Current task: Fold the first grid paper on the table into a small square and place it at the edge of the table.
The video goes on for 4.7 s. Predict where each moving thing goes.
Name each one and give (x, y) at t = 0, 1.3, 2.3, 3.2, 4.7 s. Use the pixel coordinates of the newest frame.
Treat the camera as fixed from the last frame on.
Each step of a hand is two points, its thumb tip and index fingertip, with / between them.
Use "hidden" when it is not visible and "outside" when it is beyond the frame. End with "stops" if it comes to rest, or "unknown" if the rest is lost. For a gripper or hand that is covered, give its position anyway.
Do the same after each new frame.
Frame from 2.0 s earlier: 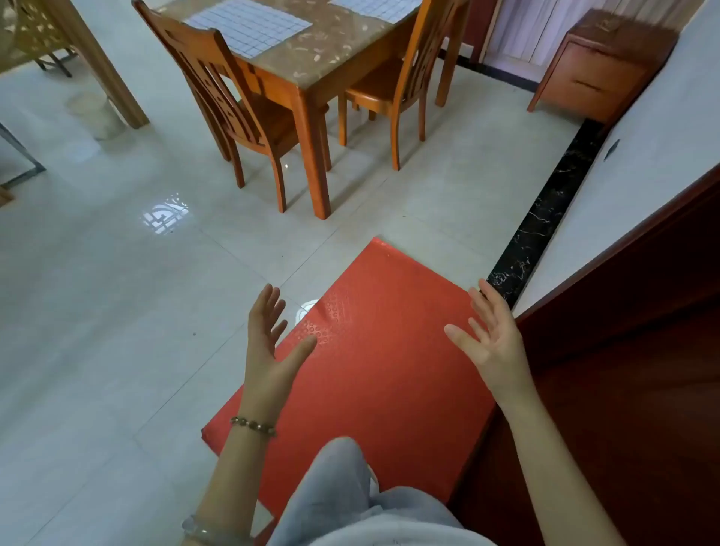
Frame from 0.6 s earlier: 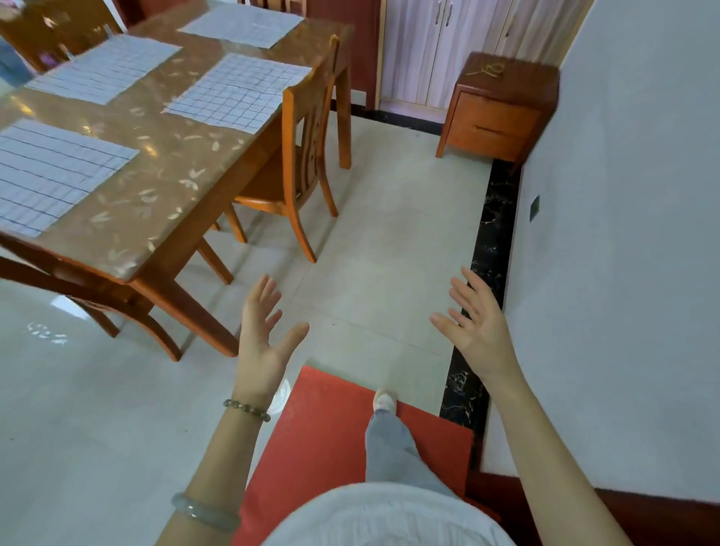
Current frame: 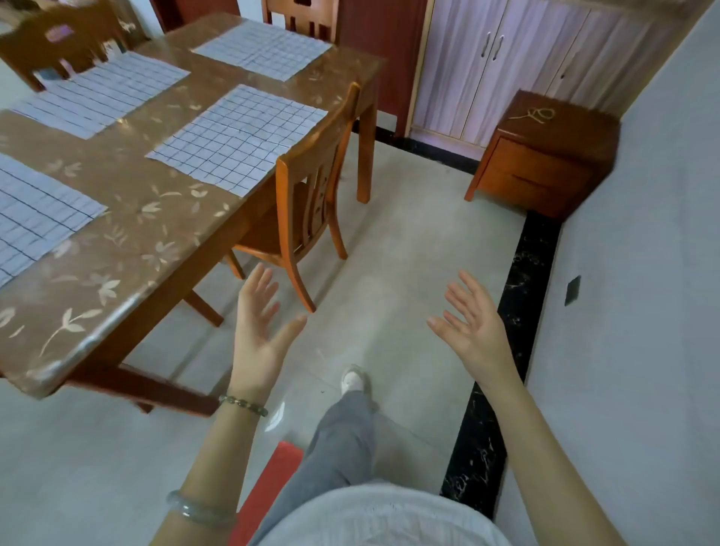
white grid paper sheet: (238, 136) (238, 136) (238, 136) (253, 156) (237, 117)
left hand: (306, 310)/(266, 261) (294, 64)/(256, 52) (216, 69)/(172, 70) (169, 151)/(142, 149) (150, 128)/(151, 125)
right hand: (427, 321)/(455, 272) (344, 52)/(340, 26) (269, 42)/(257, 21) (244, 84)/(237, 82) (254, 60)/(251, 56)

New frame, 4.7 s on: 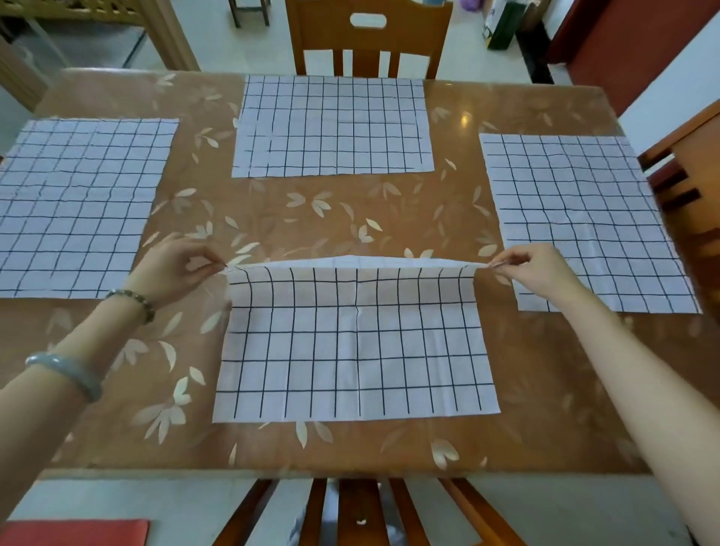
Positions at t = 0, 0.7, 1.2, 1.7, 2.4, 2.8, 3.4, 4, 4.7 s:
white grid paper sheet: (357, 332) (359, 365) (359, 371) stops
left hand: (218, 270)/(219, 270) (229, 404)/(230, 407) (239, 433)/(234, 434) (229, 323)/(235, 316) (242, 330)/(230, 332) (289, 332)/(276, 302) (326, 348)/(307, 316) (343, 351)/(329, 323) (262, 354)/(221, 333)
right hand: (491, 270)/(490, 268) (503, 382)/(491, 386) (503, 403)/(493, 407) (477, 307)/(468, 302) (477, 309)/(475, 318) (439, 313)/(433, 294) (377, 341)/(388, 310) (360, 347)/(363, 316) (445, 344)/(460, 316)

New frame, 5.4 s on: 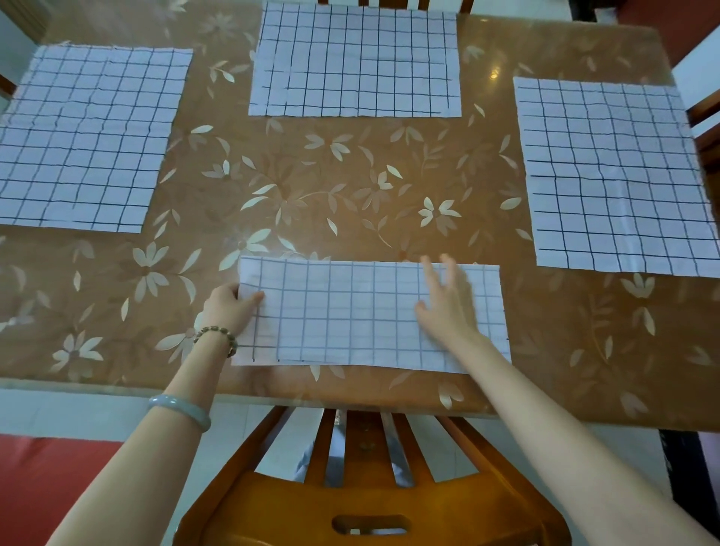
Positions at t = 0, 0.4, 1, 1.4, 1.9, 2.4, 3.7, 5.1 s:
white grid paper sheet: (371, 314) (372, 312) (373, 312) (417, 314) (441, 308) (443, 318) stops
left hand: (260, 292)/(252, 303) (258, 304)/(259, 302) (309, 273)/(320, 266) (369, 269)/(377, 271) (478, 295)/(478, 301) (399, 282)/(387, 254) (404, 301)/(387, 262) (397, 308)/(388, 310)
right hand: (422, 300)/(426, 259) (368, 329)/(372, 264) (370, 336)/(373, 260) (438, 294)/(436, 282) (484, 258)/(475, 270) (491, 293)/(493, 286) (484, 293)/(497, 269) (478, 295)/(496, 267)

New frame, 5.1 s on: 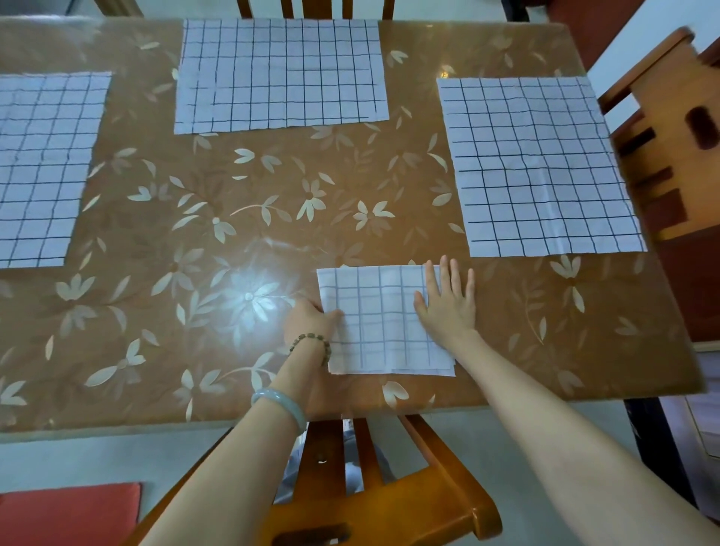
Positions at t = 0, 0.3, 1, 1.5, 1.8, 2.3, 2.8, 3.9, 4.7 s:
white grid paper sheet: (385, 320) (358, 321) (310, 333) (308, 331) (313, 331) (340, 327) (348, 328) stops
left hand: (337, 314)/(328, 316) (307, 316)/(294, 320) (257, 326)/(242, 332) (259, 350)/(253, 311) (273, 343)/(275, 296) (338, 335)/(339, 293) (344, 320)/(332, 287) (332, 353)/(324, 278) (326, 372)/(322, 328)
right hand: (417, 292)/(432, 262) (394, 294)/(403, 262) (307, 331)/(316, 277) (314, 348)/(309, 273) (314, 347)/(310, 273) (355, 279)/(349, 285) (371, 302)/(378, 311) (329, 309)/(334, 285) (356, 314)/(371, 279)

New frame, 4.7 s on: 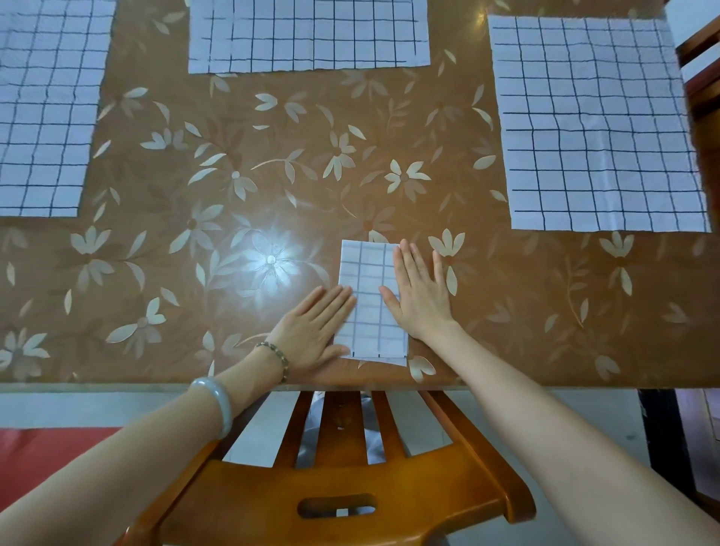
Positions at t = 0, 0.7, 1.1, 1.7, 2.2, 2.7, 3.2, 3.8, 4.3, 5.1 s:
white grid paper sheet: (372, 302) (372, 302) (372, 302) (372, 302) (374, 302) (365, 322) (224, 328) outside outside outside
left hand: (351, 343)/(347, 297) (367, 308)/(357, 254) (352, 349)/(340, 302) (343, 340)/(339, 302) (363, 289)/(337, 269) (353, 317)/(358, 304) (175, 390)/(193, 343) outside outside outside
right hand: (384, 284)/(402, 248) (383, 285)/(401, 251) (383, 284)/(401, 244) (374, 331)/(385, 286) (396, 310)/(385, 281) (388, 271)/(379, 250) (266, 274)/(266, 267) outside outside outside

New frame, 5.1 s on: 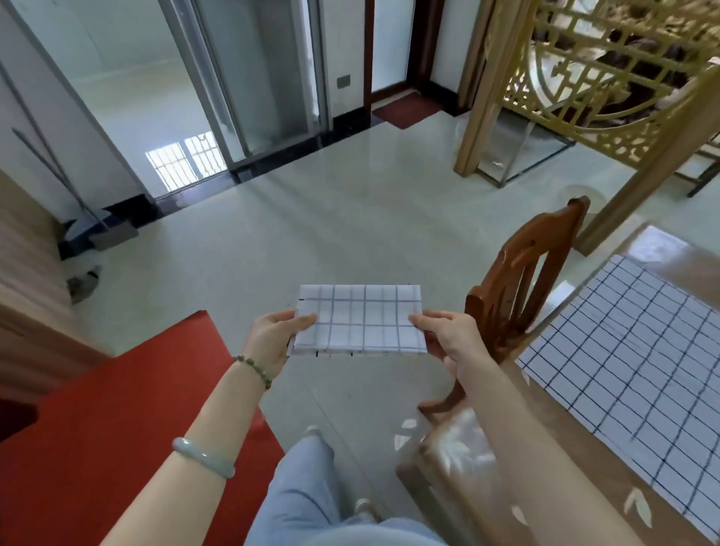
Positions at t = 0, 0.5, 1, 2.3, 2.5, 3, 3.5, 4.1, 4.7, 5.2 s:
white grid paper sheet: (359, 319) (359, 207) (412, 163) (572, 110) (604, 128) (709, 169) outside outside outside outside
left hand: (316, 319)/(315, 315) (327, 196)/(327, 200) (387, 151)/(389, 156) (565, 99)/(565, 103) (599, 116)/(600, 120) (708, 155)/(707, 155) outside outside outside outside
right hand: (407, 320)/(417, 316) (390, 213)/(397, 212) (439, 169)/(442, 171) (582, 117)/(583, 121) (612, 135)/(613, 142) (714, 182)/(713, 191) outside outside outside outside

